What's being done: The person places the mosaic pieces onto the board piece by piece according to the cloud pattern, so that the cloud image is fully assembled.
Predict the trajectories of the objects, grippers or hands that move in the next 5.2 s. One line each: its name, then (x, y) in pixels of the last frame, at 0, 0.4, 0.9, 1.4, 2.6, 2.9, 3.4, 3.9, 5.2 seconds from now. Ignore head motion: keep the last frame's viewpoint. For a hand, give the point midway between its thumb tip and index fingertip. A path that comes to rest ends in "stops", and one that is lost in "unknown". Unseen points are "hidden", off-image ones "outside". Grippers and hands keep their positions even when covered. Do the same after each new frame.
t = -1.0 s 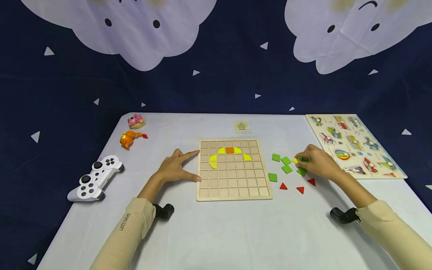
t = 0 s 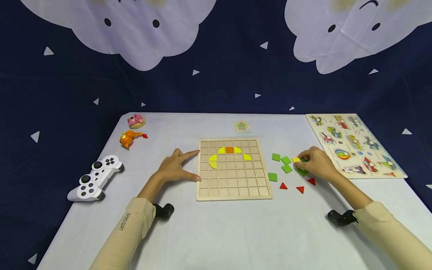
yellow quarter-circle mosaic piece: (296, 160) (288, 157) (273, 158) (258, 161) (249, 163) stops
right hand: (298, 162) (291, 159) (276, 160) (260, 164) (250, 166) (250, 166) (250, 166) (264, 160) (272, 157)

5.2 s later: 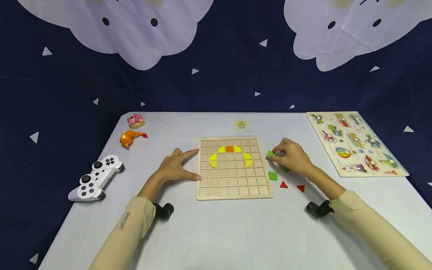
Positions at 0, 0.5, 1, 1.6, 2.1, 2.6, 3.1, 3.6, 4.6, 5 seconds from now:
green square mosaic piece: (271, 154) (251, 156) (233, 155) (221, 156) stops
green square mosaic piece: (286, 159) (286, 159) (286, 159) (286, 159) (286, 159) (286, 159) (286, 159) (286, 159) (283, 157) (268, 157)
right hand: (272, 156) (253, 157) (234, 157) (223, 158) (223, 159) (223, 159) (238, 154) (284, 157) (286, 159) (271, 159)

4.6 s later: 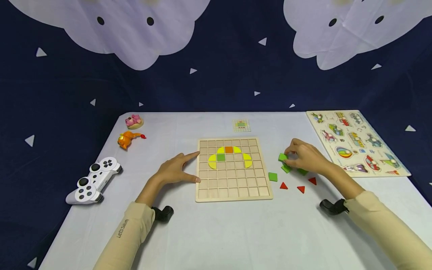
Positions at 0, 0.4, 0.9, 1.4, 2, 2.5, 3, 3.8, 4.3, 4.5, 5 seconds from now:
green square mosaic piece: (283, 157) (268, 157) (252, 158) (240, 159) (230, 157) stops
right hand: (286, 159) (271, 160) (255, 161) (243, 161) (233, 159) (232, 159) (237, 155) (298, 151) (306, 157) (308, 158) (309, 160)

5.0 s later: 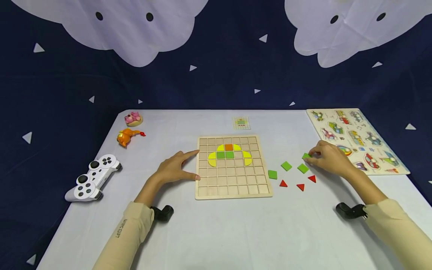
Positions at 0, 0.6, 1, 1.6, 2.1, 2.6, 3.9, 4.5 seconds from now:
green square mosaic piece: (306, 157) (286, 152) (267, 151) (255, 152) (245, 153) (239, 154) stops
right hand: (309, 158) (289, 154) (270, 153) (257, 154) (247, 156) (241, 155) (265, 155) (287, 162)

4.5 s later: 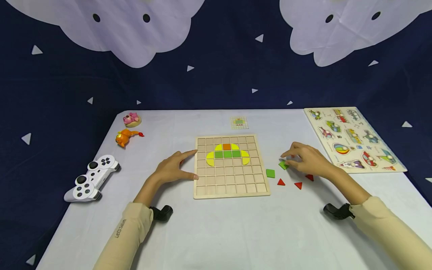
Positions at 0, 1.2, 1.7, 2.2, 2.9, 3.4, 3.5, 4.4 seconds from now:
green square mosaic piece: (283, 165) (276, 160) (256, 160) (239, 158) (222, 162) stops
right hand: (285, 161) (279, 163) (259, 162) (242, 159) (226, 164) (224, 164) (224, 165) (232, 158)

